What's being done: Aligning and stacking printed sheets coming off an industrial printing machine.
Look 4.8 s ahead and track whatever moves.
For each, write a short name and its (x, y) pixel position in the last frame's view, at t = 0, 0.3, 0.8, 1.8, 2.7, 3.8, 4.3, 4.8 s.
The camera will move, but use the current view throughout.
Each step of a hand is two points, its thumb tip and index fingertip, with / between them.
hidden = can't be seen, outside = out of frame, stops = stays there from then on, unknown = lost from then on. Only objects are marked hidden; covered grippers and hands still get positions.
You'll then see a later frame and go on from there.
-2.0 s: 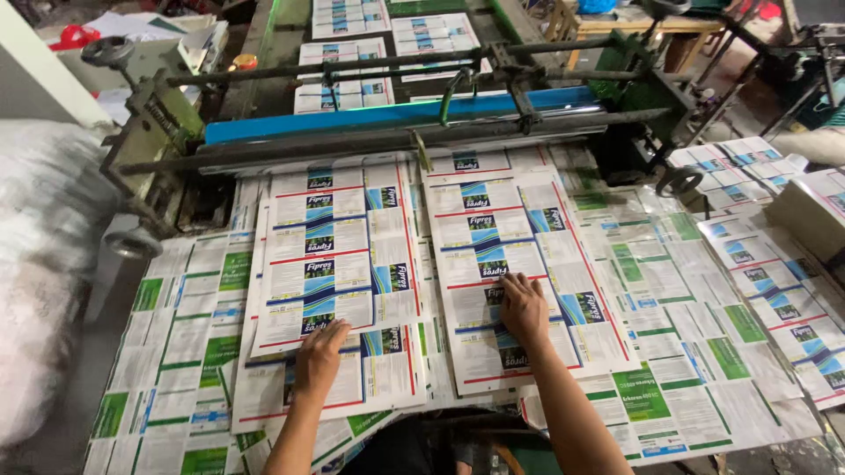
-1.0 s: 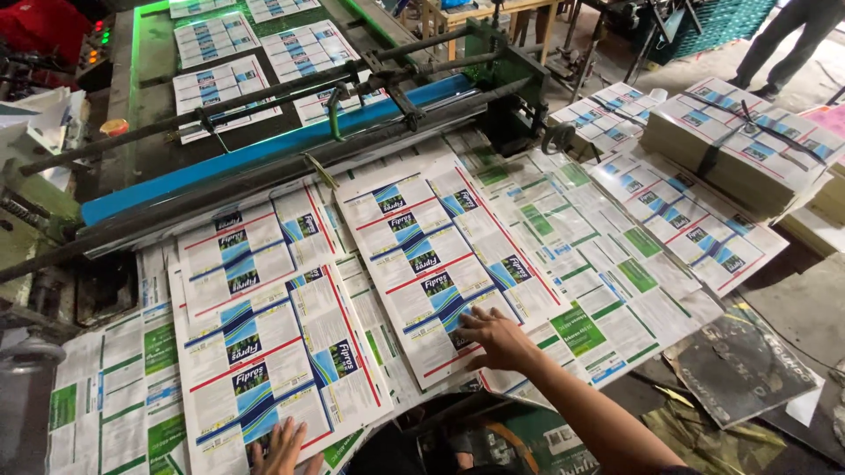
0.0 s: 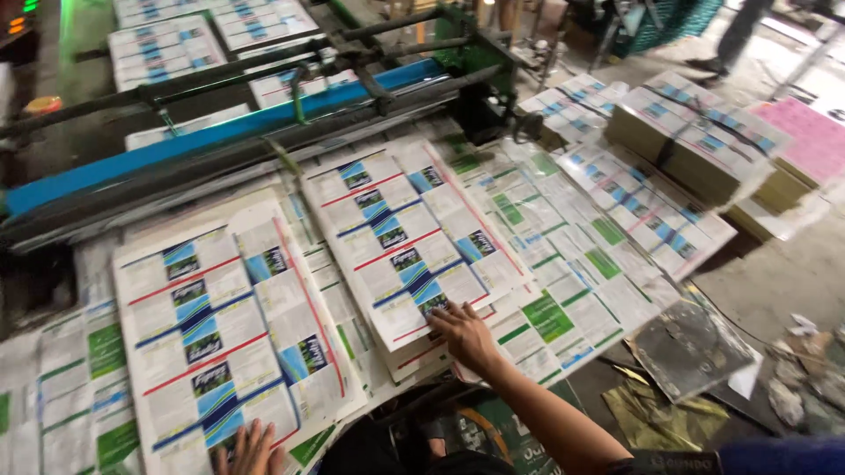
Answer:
printed Fipres sheet: (407, 244) (414, 223) (396, 195) (370, 157) (370, 157) hidden hidden hidden
printed Fipres sheet: (231, 356) (231, 356) (231, 356) (213, 300) (111, 123) (111, 123) (111, 123) hidden
printed Fipres sheet: (429, 356) (429, 356) (429, 356) (429, 356) (429, 356) (411, 243) (368, 236) (201, 272)
left hand: (282, 445)/(271, 421) (283, 444)/(274, 423) (282, 445)/(276, 424) (251, 390)/(258, 373) (286, 440)/(275, 412) (281, 432)/(275, 420) (285, 467)/(278, 459) unknown
right hand: (447, 333)/(427, 313) (436, 311)/(419, 294) (418, 278)/(400, 259) (418, 275)/(413, 261) (458, 370)/(443, 325) (454, 330)/(434, 318) (397, 311)/(384, 297) (285, 352)/(270, 337)

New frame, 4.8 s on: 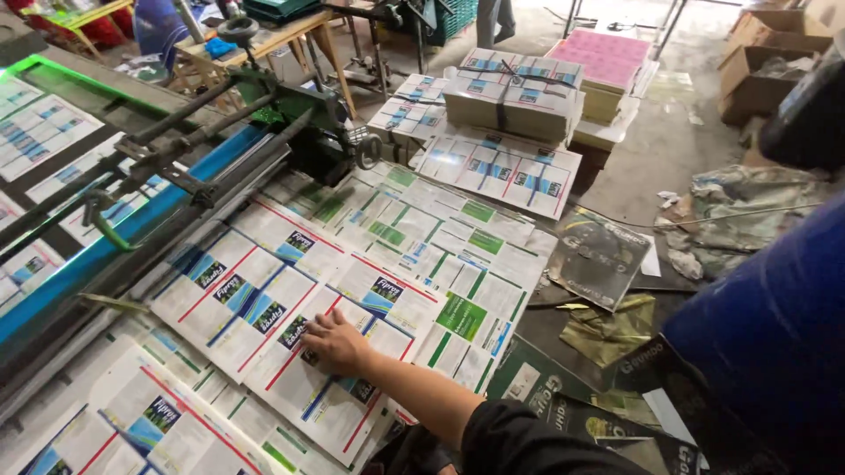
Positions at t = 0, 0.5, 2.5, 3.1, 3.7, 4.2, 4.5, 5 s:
printed Fipres sheet: (244, 277) (345, 174) (345, 174) hidden hidden hidden hidden hidden
printed Fipres sheet: (132, 429) hidden (253, 241) hidden hidden hidden hidden hidden
printed Fipres sheet: (350, 356) (350, 356) (460, 261) (429, 263) (421, 221) (393, 200) stops
printed Fipres sheet: hidden hidden (270, 353) (270, 353) (270, 353) (276, 349) (244, 343) (259, 308)
right hand: (317, 358)/(304, 342) (396, 274)/(395, 263) (484, 328)/(474, 329) (467, 353)/(456, 331) (443, 292)/(430, 282) (446, 288)/(438, 272) stops

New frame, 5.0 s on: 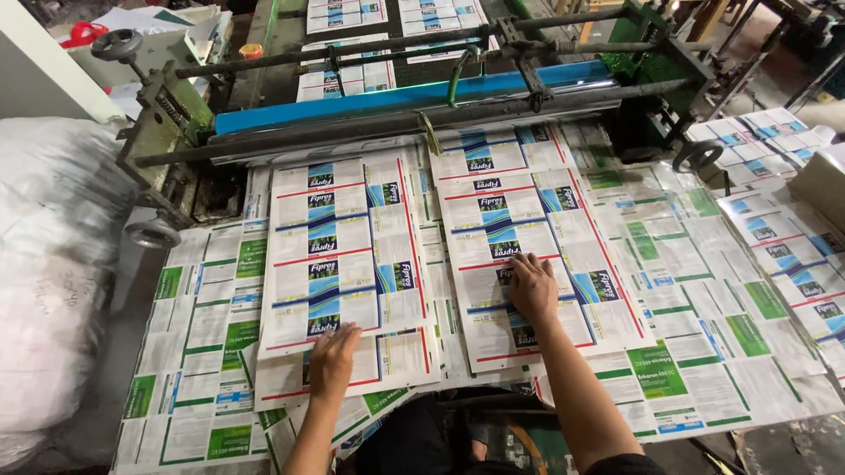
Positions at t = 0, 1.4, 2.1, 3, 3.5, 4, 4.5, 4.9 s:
printed Fipres sheet: (343, 251) (355, 186) (355, 186) (355, 186) hidden hidden hidden hidden
printed Fipres sheet: (539, 270) (575, 258) (529, 225) (523, 175) (491, 149) stops
printed Fipres sheet: (370, 363) (370, 363) (370, 363) (370, 363) (335, 274) (336, 235) (335, 196) (336, 183)
left hand: (347, 339)/(356, 326) (362, 390)/(357, 361) (370, 380)/(361, 351) (355, 373)/(355, 354) (357, 351)/(365, 337) (352, 313)/(363, 300) (358, 291)/(361, 277) (369, 366)/(361, 339)
right hand: (515, 271)/(512, 259) (534, 320)/(532, 325) (522, 325)/(511, 306) (509, 275)/(502, 252) (519, 295)/(525, 274) (523, 336)/(526, 310) (523, 361)/(522, 314) (540, 338)/(534, 326)

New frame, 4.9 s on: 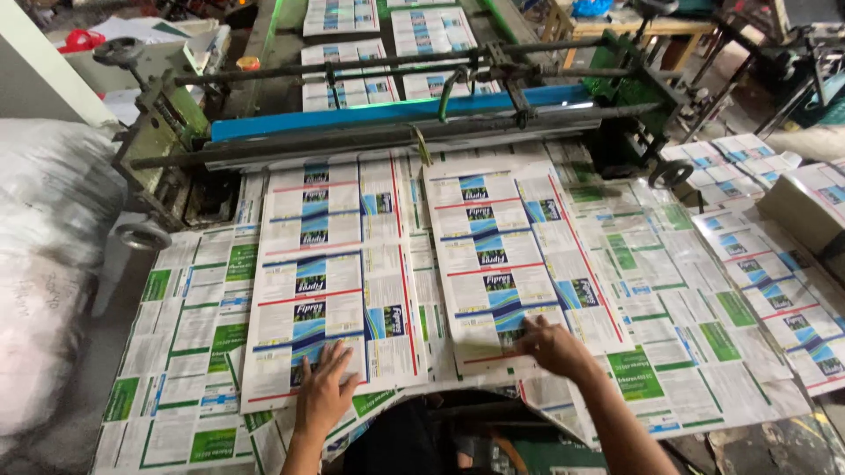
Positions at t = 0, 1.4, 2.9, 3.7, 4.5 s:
printed Fipres sheet: (522, 264) (502, 200) (445, 81) hidden hidden
printed Fipres sheet: (330, 317) (330, 317) (341, 213) (345, 32) (345, 32)
printed Fipres sheet: hidden (538, 321) (538, 321) (497, 240) (496, 219)
left hand: (356, 374)/(349, 347) (355, 386)/(348, 361) (352, 288)/(361, 276) (350, 382)/(341, 355) (349, 380)/(340, 354)
right hand: (525, 348)/(520, 336) (494, 289)/(484, 262) (499, 283)/(495, 272) (518, 321)/(517, 318) (506, 308)/(492, 295)

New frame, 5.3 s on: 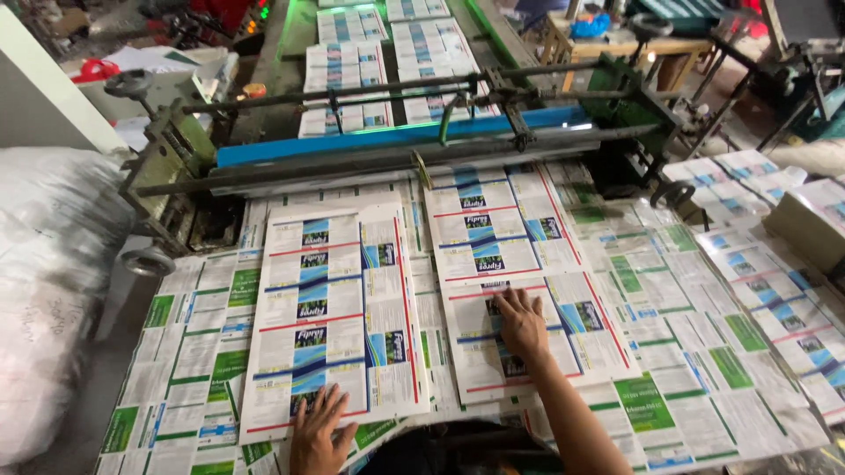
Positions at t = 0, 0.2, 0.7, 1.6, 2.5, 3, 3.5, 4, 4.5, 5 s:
printed Fipres sheet: (333, 323) (333, 323) (331, 317) (327, 279) (309, 226) stops
printed Fipres sheet: (535, 336) (535, 336) (535, 336) (535, 336) (535, 336) (494, 305) (500, 298) (497, 256) (494, 227) (485, 204)
left hand: (353, 419)/(344, 395) (350, 418)/(346, 394) (330, 385)/(329, 385) (330, 366)/(344, 352) (361, 414)/(352, 381) (358, 425)/(350, 396) (351, 416)/(349, 396) (354, 413)/(351, 394) (354, 413)/(352, 395) (333, 406)/(344, 388)
right hand: (507, 315)/(497, 294) (505, 316)/(499, 296) (504, 316)/(498, 297) (501, 310)/(498, 298) (508, 380)/(503, 347) (519, 390)/(511, 371) (531, 380)/(509, 366) (511, 339)/(494, 322) (505, 313)/(490, 293) (503, 314)/(495, 295)

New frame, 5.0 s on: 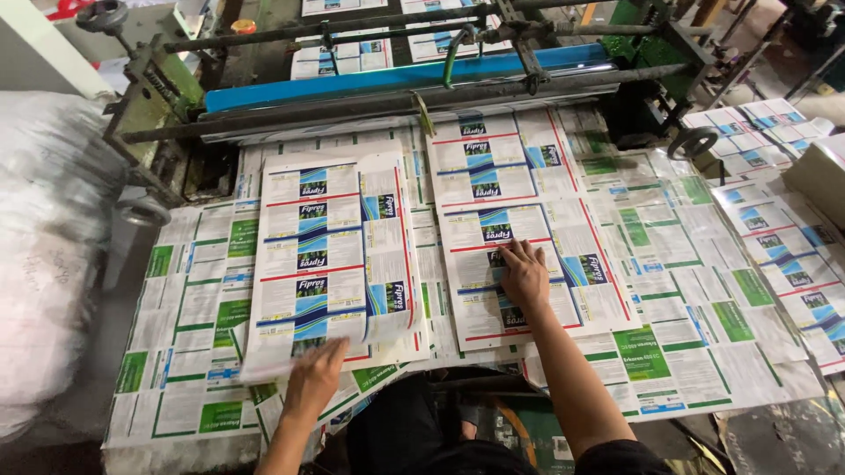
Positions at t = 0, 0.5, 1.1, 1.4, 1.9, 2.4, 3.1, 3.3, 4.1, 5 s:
printed Fipres sheet: (333, 264) (336, 238) (323, 191) (318, 163) (318, 163) (318, 163) (318, 163) (318, 163) (318, 163) hidden
printed Fipres sheet: (539, 270) (539, 270) (539, 270) (539, 270) (510, 229) (511, 227) (515, 185) (508, 169) (494, 134) (494, 134)
printed Fipres sheet: hidden (326, 282) (326, 282) (326, 282) (326, 282) (326, 282) (326, 282) (339, 265) (332, 214) (329, 164)
left hand: (335, 353)/(346, 336) (351, 334)/(359, 316) (344, 279)/(351, 264) (358, 336)/(355, 317) (354, 368)/(349, 340) (348, 364)/(343, 358) (346, 368)/(344, 365) (339, 362)/(339, 355) (331, 297)/(341, 289) (348, 336)/(346, 319)
right hand: (508, 265)/(501, 246) (510, 260)/(503, 246) (509, 264)/(505, 248) (513, 313)/(512, 289) (533, 321)/(524, 315) (533, 324)/(514, 309) (510, 263)/(499, 247) (510, 259)/(506, 239) (508, 253)/(508, 240) (517, 324)/(514, 295)

